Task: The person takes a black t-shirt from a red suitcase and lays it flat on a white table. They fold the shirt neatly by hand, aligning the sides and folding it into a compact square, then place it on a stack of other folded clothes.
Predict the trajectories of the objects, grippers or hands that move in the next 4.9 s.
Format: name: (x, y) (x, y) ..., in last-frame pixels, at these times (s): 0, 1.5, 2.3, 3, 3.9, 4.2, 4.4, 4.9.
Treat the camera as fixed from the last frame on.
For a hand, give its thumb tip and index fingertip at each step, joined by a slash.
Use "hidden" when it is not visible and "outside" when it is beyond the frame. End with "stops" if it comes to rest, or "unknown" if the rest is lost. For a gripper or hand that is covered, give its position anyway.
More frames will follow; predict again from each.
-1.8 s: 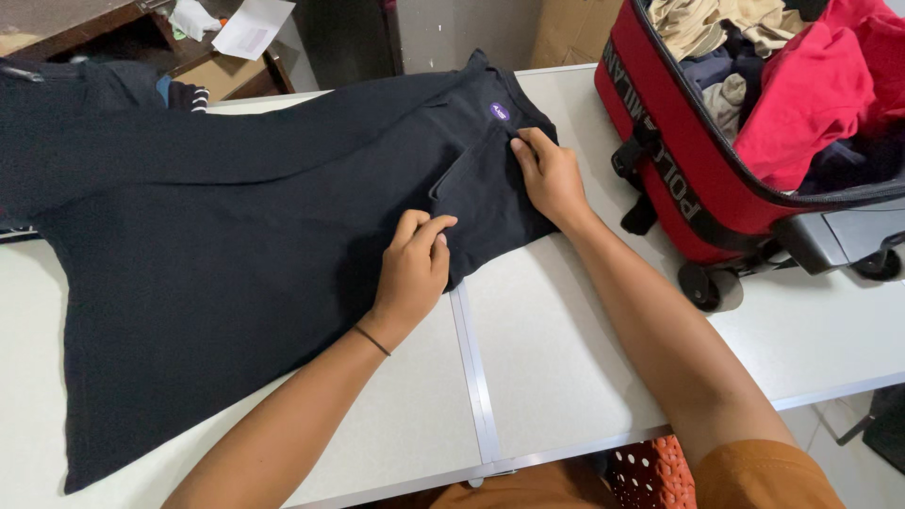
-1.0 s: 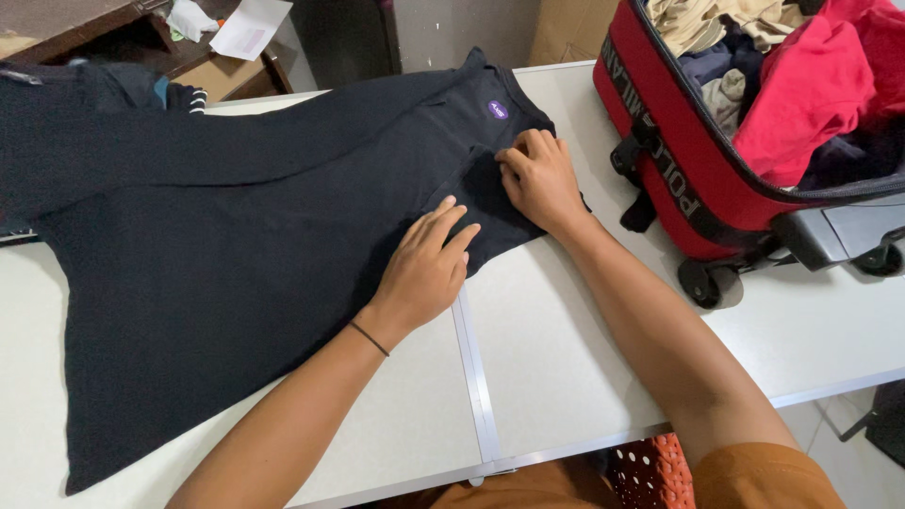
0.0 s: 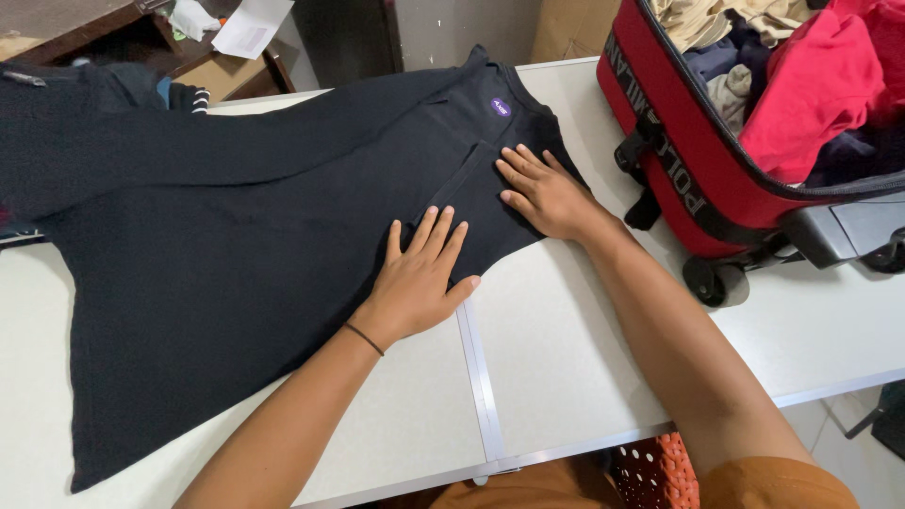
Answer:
left hand: (475, 282)/(460, 226) (432, 251)/(422, 217) (266, 296)/(230, 258) (250, 317)/(223, 288) (287, 370)/(272, 316) (261, 393)/(253, 346) (211, 389)/(227, 363) (184, 381)/(201, 373)
right hand: (505, 197)/(501, 162) (479, 216)/(471, 177) (435, 254)/(423, 212) (438, 256)/(427, 217) (439, 296)/(419, 236) (477, 293)/(459, 251) (489, 274)/(472, 250) (480, 260)/(466, 244)

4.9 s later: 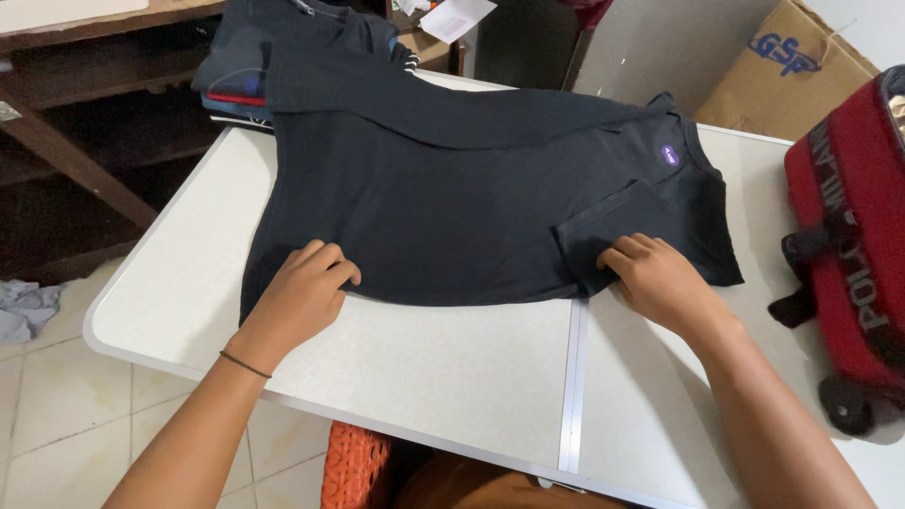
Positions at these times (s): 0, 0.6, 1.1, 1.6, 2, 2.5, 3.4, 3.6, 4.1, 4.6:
black t-shirt: (467, 194) (481, 215) (495, 196) (499, 184) (498, 182) (499, 183) (498, 184) (500, 185) (501, 201) (501, 211)
left hand: (338, 285)/(351, 284) (301, 305)/(319, 297) (279, 216)/(291, 200) (307, 170)/(302, 165) (298, 167)/(281, 158) (295, 162)/(280, 155) (346, 181)/(326, 151) (403, 220)/(385, 176) (410, 248)/(386, 201) (367, 226)/(366, 206)
right hand: (615, 282)/(606, 263) (650, 303)/(621, 287) (648, 230)/(637, 221) (620, 201)/(615, 193) (616, 192)/(628, 196) (628, 200)/(653, 205) (638, 197)/(665, 199) (571, 216)/(586, 184) (576, 237)/(585, 188) (591, 223)/(585, 204)

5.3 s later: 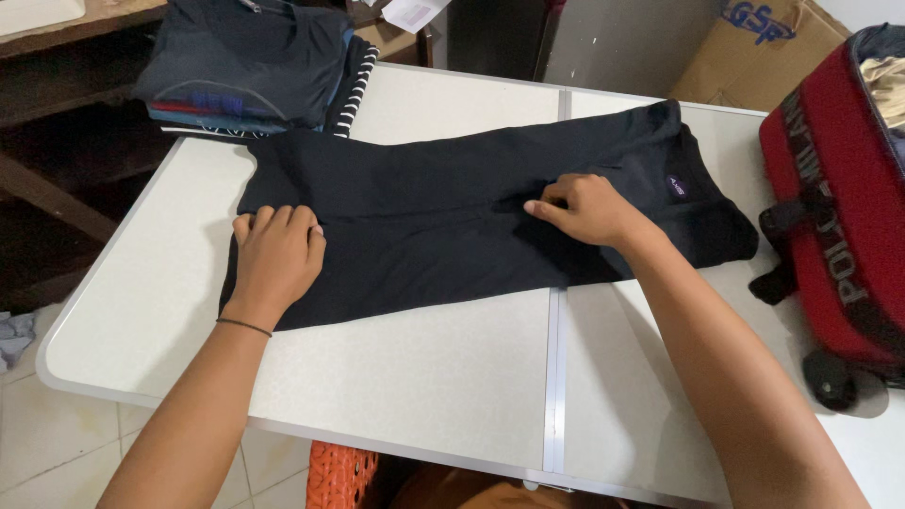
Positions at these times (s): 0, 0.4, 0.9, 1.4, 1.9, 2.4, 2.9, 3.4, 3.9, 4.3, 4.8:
left hand: (317, 231)/(311, 233) (400, 237)/(401, 217) (481, 222)/(473, 216) (477, 205)/(469, 215) (476, 202)/(469, 213) (478, 203)/(460, 208) (419, 226)/(396, 222) (315, 223)/(292, 230) (326, 227)/(310, 203) (371, 240)/(348, 195) (352, 251)/(324, 206)
right hand: (536, 211)/(546, 210) (534, 216)/(537, 209) (528, 227)/(534, 208) (526, 221)/(534, 208) (534, 207)/(538, 204) (533, 198)/(539, 194) (539, 200)/(563, 195) (550, 198)/(585, 205) (549, 201)/(579, 192) (501, 237)/(508, 191) (503, 248)/(511, 192)

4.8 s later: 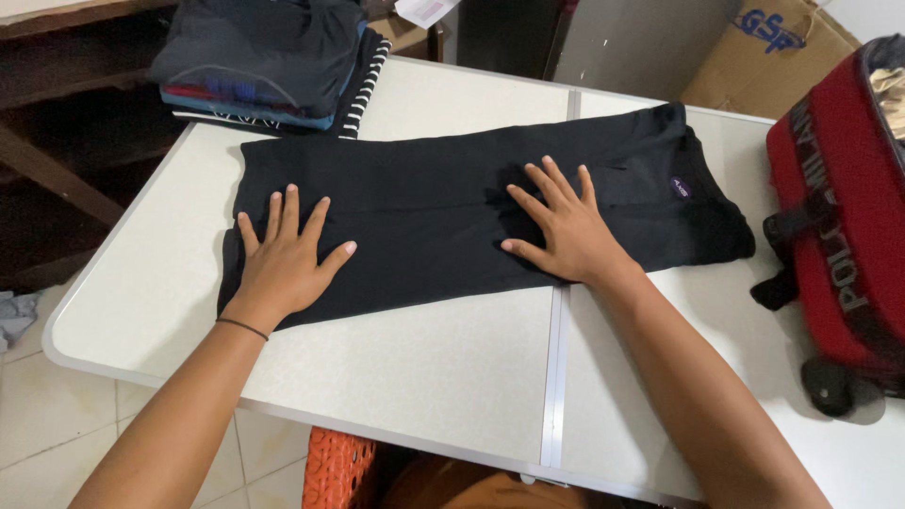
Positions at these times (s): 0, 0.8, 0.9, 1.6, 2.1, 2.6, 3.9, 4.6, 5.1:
black t-shirt: (474, 211) (474, 211) (473, 212) (471, 210) (472, 212) (476, 217) (479, 229) (468, 230) (469, 213)
left hand: (352, 244)/(325, 199) (320, 240)/(296, 203) (278, 228)/(282, 208) (273, 224)/(275, 215) (275, 242)/(267, 250) (348, 197)/(321, 163) (298, 192)/(263, 164) (423, 266)/(422, 215) (427, 236)/(429, 201)
right hand: (504, 246)/(513, 190) (481, 248)/(484, 198) (505, 212)/(496, 182) (515, 184)/(511, 178) (515, 191)/(515, 186) (477, 197)/(474, 166) (515, 163)/(529, 127) (495, 219)/(511, 180) (497, 195)/(507, 160)

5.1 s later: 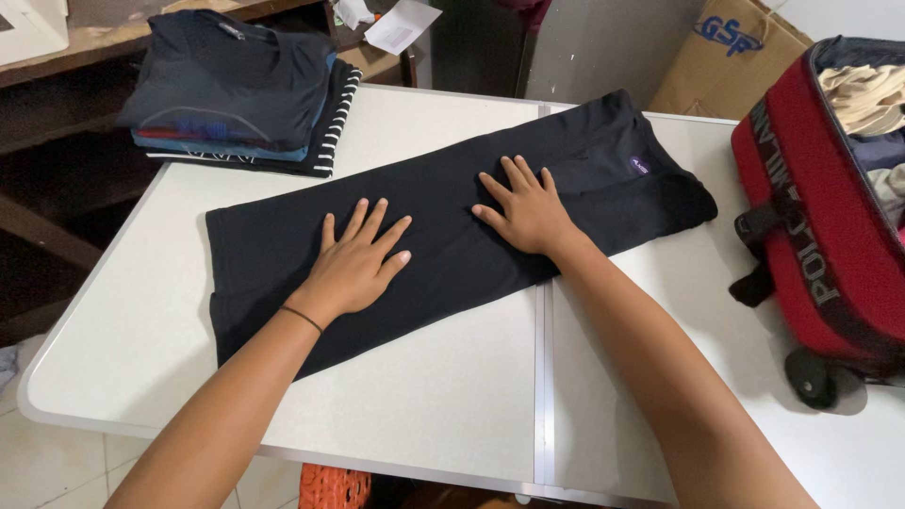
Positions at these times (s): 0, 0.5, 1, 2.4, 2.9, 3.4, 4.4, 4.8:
black t-shirt: (450, 229) (443, 224) (456, 225) (463, 221) (474, 217) (488, 205) (523, 182) (526, 180)
left hand: (408, 255)/(409, 219) (405, 252)/(412, 222) (440, 269)/(451, 227) (456, 260)/(465, 217) (449, 217)/(453, 180) (464, 212)/(465, 180) (509, 213)/(502, 178) (488, 225)/(487, 190)
right hand: (476, 210)/(484, 175) (476, 212)/(492, 181) (499, 193)/(506, 164) (488, 186)/(507, 153) (502, 188)/(532, 157) (512, 185)/(535, 152) (540, 180)/(556, 151) (549, 220)/(557, 185)

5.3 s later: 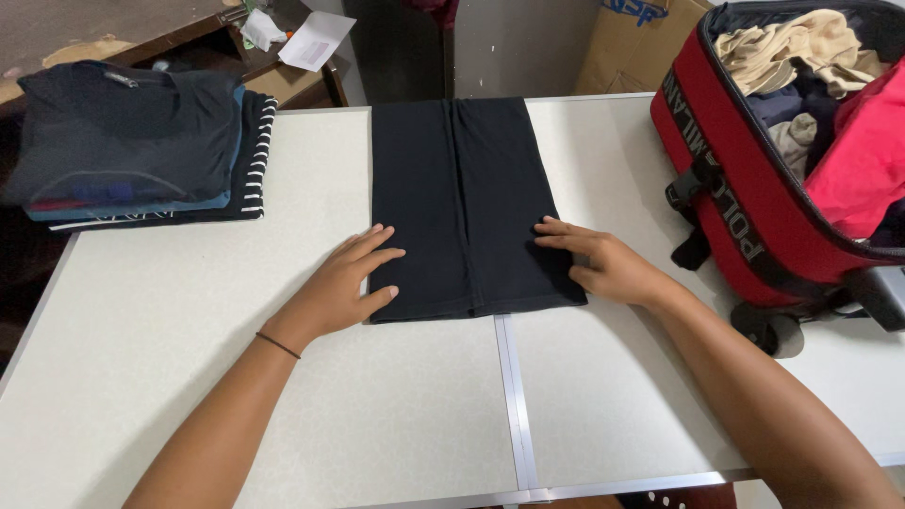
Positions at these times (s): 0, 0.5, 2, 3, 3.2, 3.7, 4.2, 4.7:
black t-shirt: (464, 194) (462, 194) (458, 206) (469, 226) (464, 211) (458, 204) stops
left hand: (396, 292)/(403, 255) (401, 299)/(403, 256) (377, 284)/(393, 287) (394, 332)/(394, 337) (379, 260)/(398, 259) (371, 186)/(394, 179) (374, 164)/(386, 173) (367, 169)/(396, 180)
right hand: (585, 275)/(539, 244) (568, 293)/(532, 257) (557, 299)/(526, 282) (575, 305)/(572, 323) (572, 253)/(548, 248) (513, 201)/(507, 173) (541, 159)/(524, 169) (538, 155)/(515, 167)

